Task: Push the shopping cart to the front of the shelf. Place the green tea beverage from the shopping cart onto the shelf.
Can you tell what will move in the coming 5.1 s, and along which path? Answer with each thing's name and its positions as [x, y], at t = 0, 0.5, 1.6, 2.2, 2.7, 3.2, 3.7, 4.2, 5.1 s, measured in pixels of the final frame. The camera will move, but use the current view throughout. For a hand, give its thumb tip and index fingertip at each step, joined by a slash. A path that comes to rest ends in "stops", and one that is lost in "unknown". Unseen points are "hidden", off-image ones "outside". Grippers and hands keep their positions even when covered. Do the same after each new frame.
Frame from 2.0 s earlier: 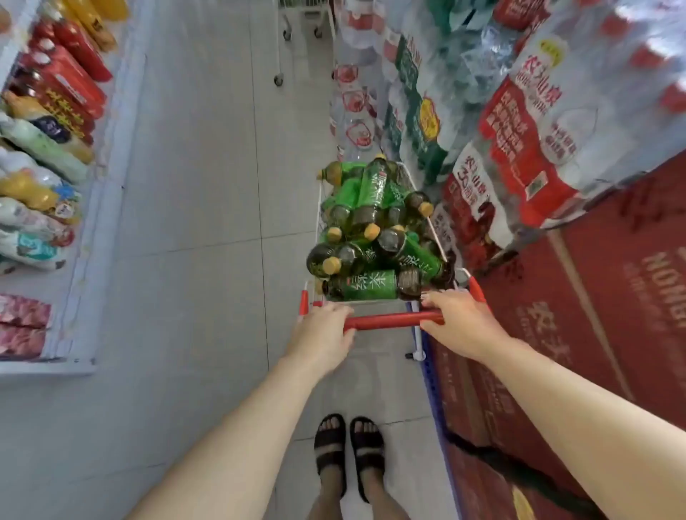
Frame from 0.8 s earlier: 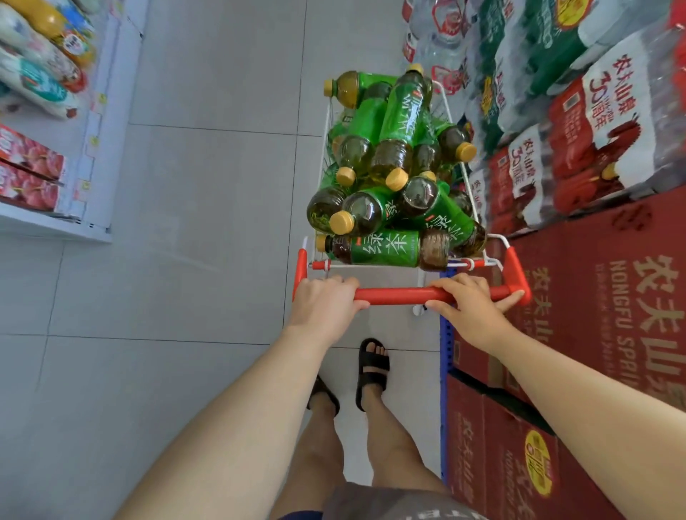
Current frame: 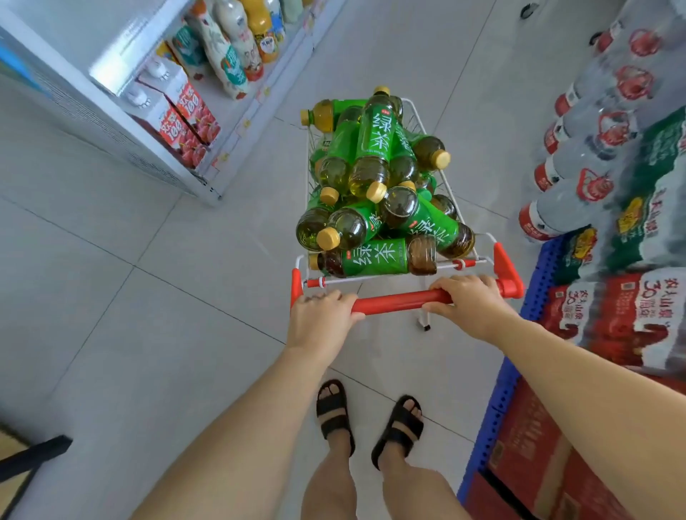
shopping cart with red handle: [384, 209] [315, 121] outside outside stops
dark green tea bottle with yellow cap: [375, 257] [375, 257] [375, 257] [238, 59] [235, 56] outside outside outside outside
dark green tea bottle with yellow cap: [427, 220] [427, 220] [427, 220] [283, 41] [277, 29] outside hidden hidden outside
left hand: [364, 307]/[352, 291] [302, 204]/[289, 198] [189, 11]/[179, 9] outside outside outside outside outside outside
right hand: [422, 297]/[430, 289] [357, 187]/[366, 187] [241, 29]/[237, 24] outside outside outside outside outside outside

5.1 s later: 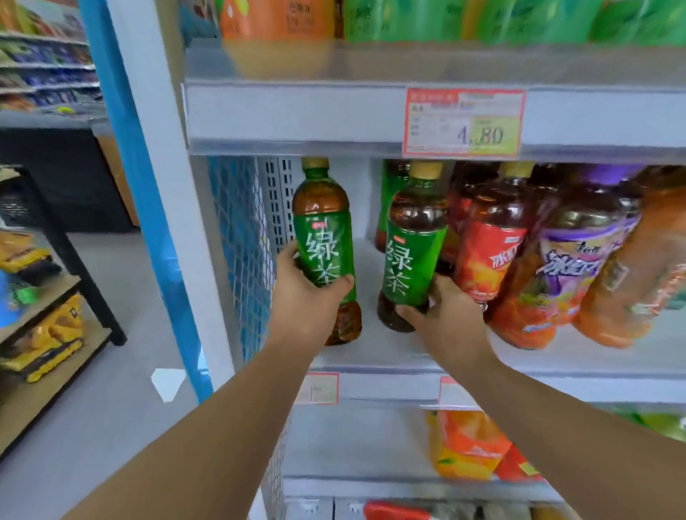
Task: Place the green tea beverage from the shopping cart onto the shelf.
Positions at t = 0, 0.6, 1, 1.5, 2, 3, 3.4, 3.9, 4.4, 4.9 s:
dark green tea bottle with yellow cap: [325, 252] [330, 247] [361, 244] [417, 226] stops
dark green tea bottle with yellow cap: [413, 247] [399, 211] [393, 206] stops
green tea bottle with yellow cap: outside outside outside outside outside outside outside outside outside [344, 338]
green tea bottle with yellow cap: outside outside outside outside outside outside outside outside outside [473, 350]
left hand: [351, 271]/[310, 235] [358, 288]/[317, 236] [373, 294]/[365, 249] [425, 276]/[387, 224] outside outside outside outside outside [396, 373]/[340, 320]
right hand: [398, 306]/[417, 284] [393, 264]/[402, 242] [441, 364]/[429, 351] [449, 357]/[431, 342] outside outside outside outside/[505, 487] outside [436, 403]/[470, 289]

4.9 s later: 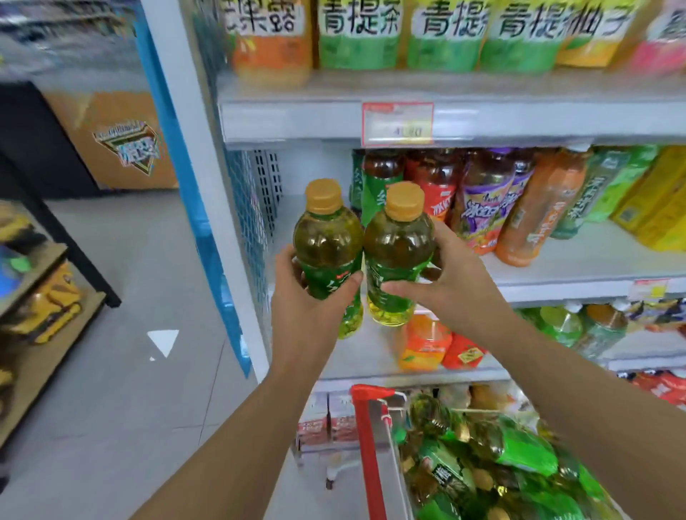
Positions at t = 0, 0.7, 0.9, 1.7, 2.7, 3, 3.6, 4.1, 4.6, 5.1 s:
green tea bottle with yellow cap: [328, 257] [274, 199] [277, 193] [280, 192] [332, 161] [334, 159] [338, 194] stops
green tea bottle with yellow cap: [397, 252] [323, 194] [321, 189] [324, 150] [317, 122] hidden hidden hidden hidden hidden
green tea bottle with yellow cap: [514, 431] [514, 431] [514, 431] [514, 431] [514, 431] [514, 431] [514, 431] [514, 431] [526, 436] [477, 422]
left hand: [359, 274]/[325, 245] [297, 204]/[263, 178] [300, 206]/[271, 177] [301, 218]/[273, 186] [339, 198]/[320, 172] [341, 198]/[319, 169] [413, 363]/[424, 359] [473, 434]/[473, 405] [517, 450]/[501, 407] [488, 429]/[468, 379]
right hand: [383, 288]/[399, 221] [309, 203]/[331, 163] [333, 222]/[340, 191] [330, 214]/[329, 182] [359, 256]/[354, 261] [358, 253]/[355, 258] [453, 387]/[443, 387] [554, 513]/[521, 455] outside/[522, 471] outside/[512, 463]

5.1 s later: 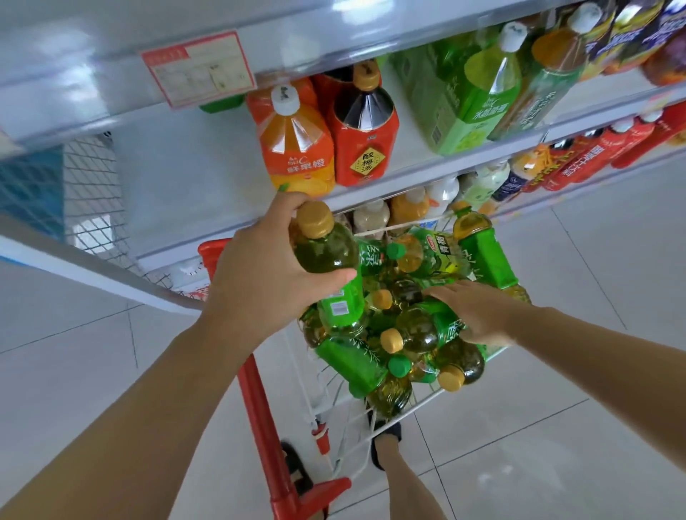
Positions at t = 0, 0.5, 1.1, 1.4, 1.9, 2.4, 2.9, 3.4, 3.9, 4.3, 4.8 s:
green tea bottle with yellow cap: [332, 273] [358, 253] [383, 251] [385, 248] [2, 98] hidden outside outside outside outside outside
green tea bottle with yellow cap: [427, 325] [446, 270] [424, 268] [430, 268] [152, 59] outside outside outside stops
left hand: [358, 275]/[325, 208] [388, 237]/[363, 196] [399, 268]/[384, 228] [400, 280]/[373, 218] [125, 139]/outside unknown
right hand: [461, 331]/[420, 283] [447, 306]/[452, 253] [408, 277]/[414, 267] [414, 271]/[425, 253] [134, 99]/[188, 51] outside outside outside outside outside outside

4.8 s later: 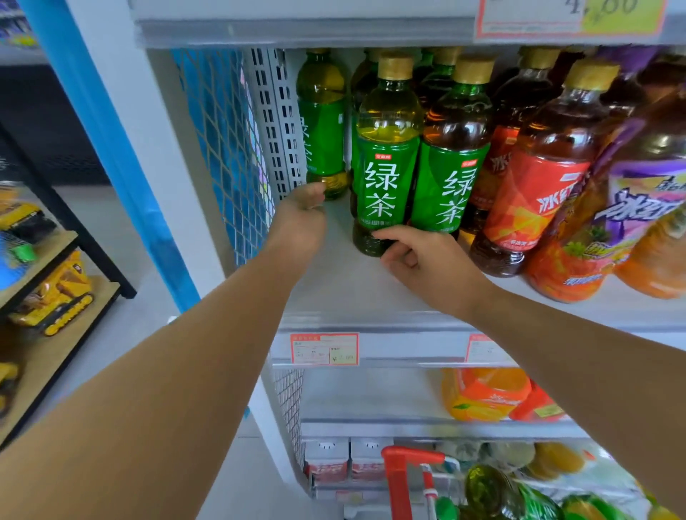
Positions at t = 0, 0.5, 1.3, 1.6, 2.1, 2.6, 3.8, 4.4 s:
green tea bottle with yellow cap: [509, 496] [509, 496] outside outside outside outside [316, 313] [300, 187]
green tea bottle with yellow cap: outside outside outside outside outside outside [419, 323] [364, 202]
left hand: [315, 209]/[328, 185] [457, 440]/[482, 432] outside/[507, 484] outside/[494, 509] outside outside [346, 320]/[330, 316] [326, 208]/[287, 168]
right hand: [389, 259]/[371, 236] [538, 469]/[516, 456] outside outside outside outside [379, 355]/[402, 277] [340, 239]/[380, 154]

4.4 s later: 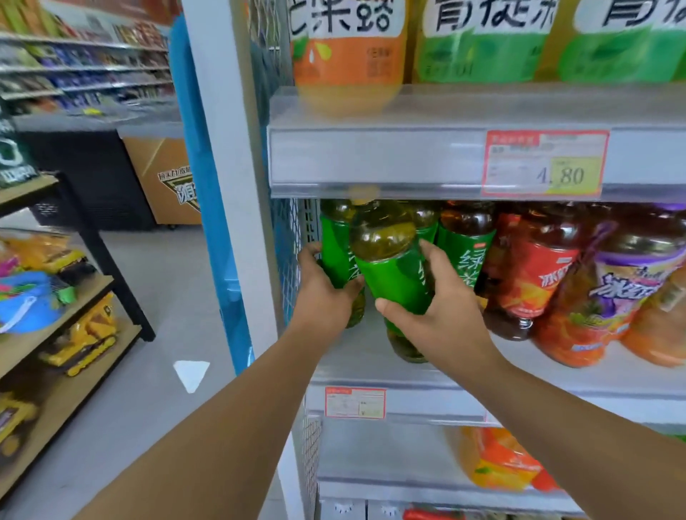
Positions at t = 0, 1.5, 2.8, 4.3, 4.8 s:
green tea bottle with yellow cap: [394, 273] [358, 237] hidden hidden hidden
left hand: [361, 274]/[330, 241] [378, 263]/[344, 239] outside outside outside
right hand: [375, 302]/[407, 236] [399, 315]/[382, 300] outside outside outside

